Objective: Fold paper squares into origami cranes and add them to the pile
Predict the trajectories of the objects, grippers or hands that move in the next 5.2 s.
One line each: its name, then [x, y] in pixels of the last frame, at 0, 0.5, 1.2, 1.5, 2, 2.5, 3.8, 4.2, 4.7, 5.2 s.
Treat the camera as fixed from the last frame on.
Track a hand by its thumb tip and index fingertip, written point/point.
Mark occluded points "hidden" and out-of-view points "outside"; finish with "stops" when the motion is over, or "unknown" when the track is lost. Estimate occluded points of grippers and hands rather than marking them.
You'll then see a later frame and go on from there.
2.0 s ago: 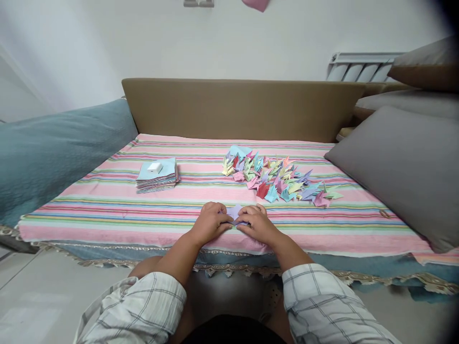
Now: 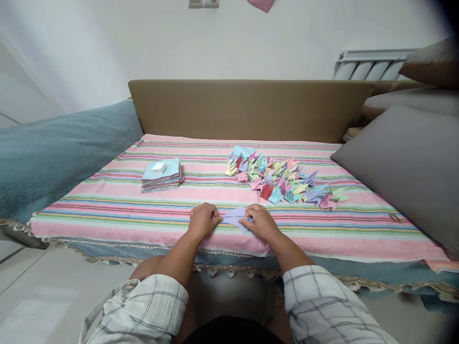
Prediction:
left hand: [220, 218]/[216, 218] [232, 236]/[243, 222] [232, 238]/[245, 224] [232, 239]/[245, 224] [233, 239]/[244, 224] [233, 239]/[244, 224] [232, 239]/[245, 223] [225, 242]/[238, 225] [218, 233]/[220, 223] [241, 244]/[241, 218]
right hand: [241, 220]/[244, 220] [243, 220]/[246, 219] [247, 217]/[249, 219] [246, 219]/[250, 217] [253, 218]/[253, 215] [266, 212]/[259, 210] [239, 244]/[236, 214] unknown

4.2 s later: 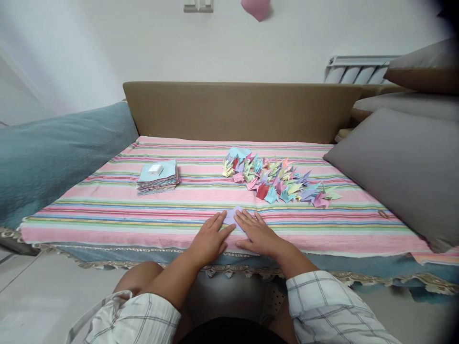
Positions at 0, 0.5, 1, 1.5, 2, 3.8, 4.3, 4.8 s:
lavender origami paper: [232, 217] [231, 218] [236, 218] [239, 225] [235, 209] [223, 216] stops
left hand: [222, 243]/[235, 225] [215, 234]/[217, 224] [238, 245]/[238, 218] [230, 230]/[237, 225] [237, 217]/[235, 213] [211, 217]/[218, 211] [221, 216]/[223, 216] [224, 221]/[225, 217]

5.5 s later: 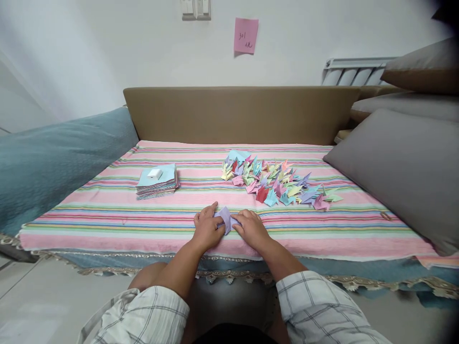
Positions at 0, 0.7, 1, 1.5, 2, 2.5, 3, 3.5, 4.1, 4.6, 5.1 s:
lavender origami paper: [225, 220] [226, 218] [227, 219] [226, 221] [228, 219] [228, 217] [229, 215] [235, 215] [233, 218] [228, 220] [226, 221]
left hand: [224, 226]/[226, 226] [230, 235]/[230, 226] [231, 232]/[230, 229] [232, 238]/[229, 212] [233, 234]/[231, 212] [234, 228]/[232, 213] [232, 224]/[232, 214] [237, 226]/[236, 218] [228, 215]/[226, 220] [220, 216]/[222, 213] [221, 216]/[220, 216]
right hand: [234, 226]/[230, 216] [233, 226]/[231, 215] [233, 225]/[230, 216] [233, 226]/[230, 215] [236, 225]/[233, 220] [236, 225]/[233, 219] [237, 222]/[232, 216] [239, 215]/[238, 212] [240, 218]/[237, 212] [245, 212]/[237, 209] [234, 224]/[230, 216]

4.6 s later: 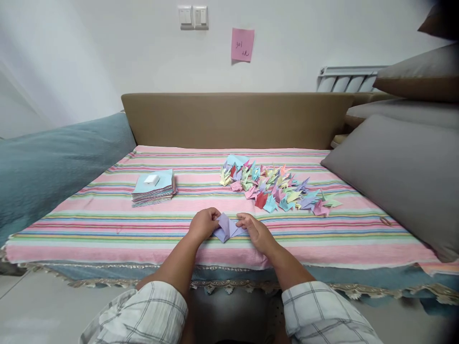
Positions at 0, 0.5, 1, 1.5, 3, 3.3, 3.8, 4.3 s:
left hand: [219, 223]/[220, 220] [220, 223]/[219, 222] [222, 220]/[226, 212] [228, 220]/[227, 219] [230, 219]/[230, 219] [222, 223]/[225, 221] [231, 244]/[229, 231] [228, 237]/[227, 234]
right hand: [244, 219]/[236, 216] [233, 231]/[229, 223] [233, 232]/[229, 224] [234, 232]/[233, 229] [236, 233]/[233, 233] stops

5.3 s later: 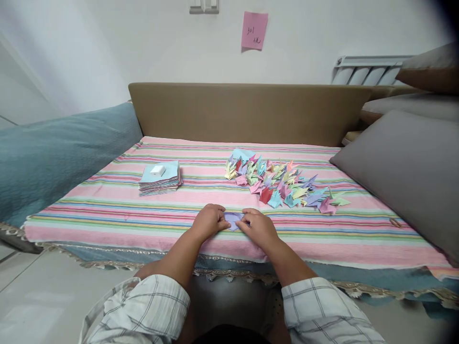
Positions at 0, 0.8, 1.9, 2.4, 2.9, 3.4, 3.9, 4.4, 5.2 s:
left hand: [229, 226]/[223, 226] [227, 224]/[221, 225] [229, 241]/[238, 229] [229, 243]/[237, 231] [229, 243]/[239, 229] [230, 242]/[240, 229] stops
right hand: [238, 221]/[239, 224] [238, 222]/[239, 225] [243, 220]/[242, 224] [246, 219]/[247, 225] [245, 221]/[248, 226] [246, 221]/[248, 226] [251, 212]/[254, 224] [244, 222]/[250, 228] [245, 222]/[251, 228]

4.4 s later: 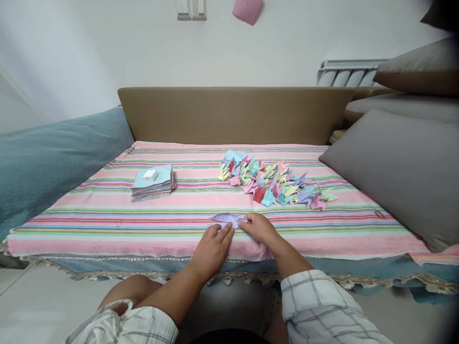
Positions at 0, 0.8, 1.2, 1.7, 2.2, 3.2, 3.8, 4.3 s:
right hand: [239, 223]/[245, 228] [239, 222]/[246, 228] [240, 219]/[246, 227] [242, 221]/[247, 228] [240, 222]/[248, 228] [245, 222]/[242, 221] [241, 231]/[233, 222] [240, 228]/[235, 224]

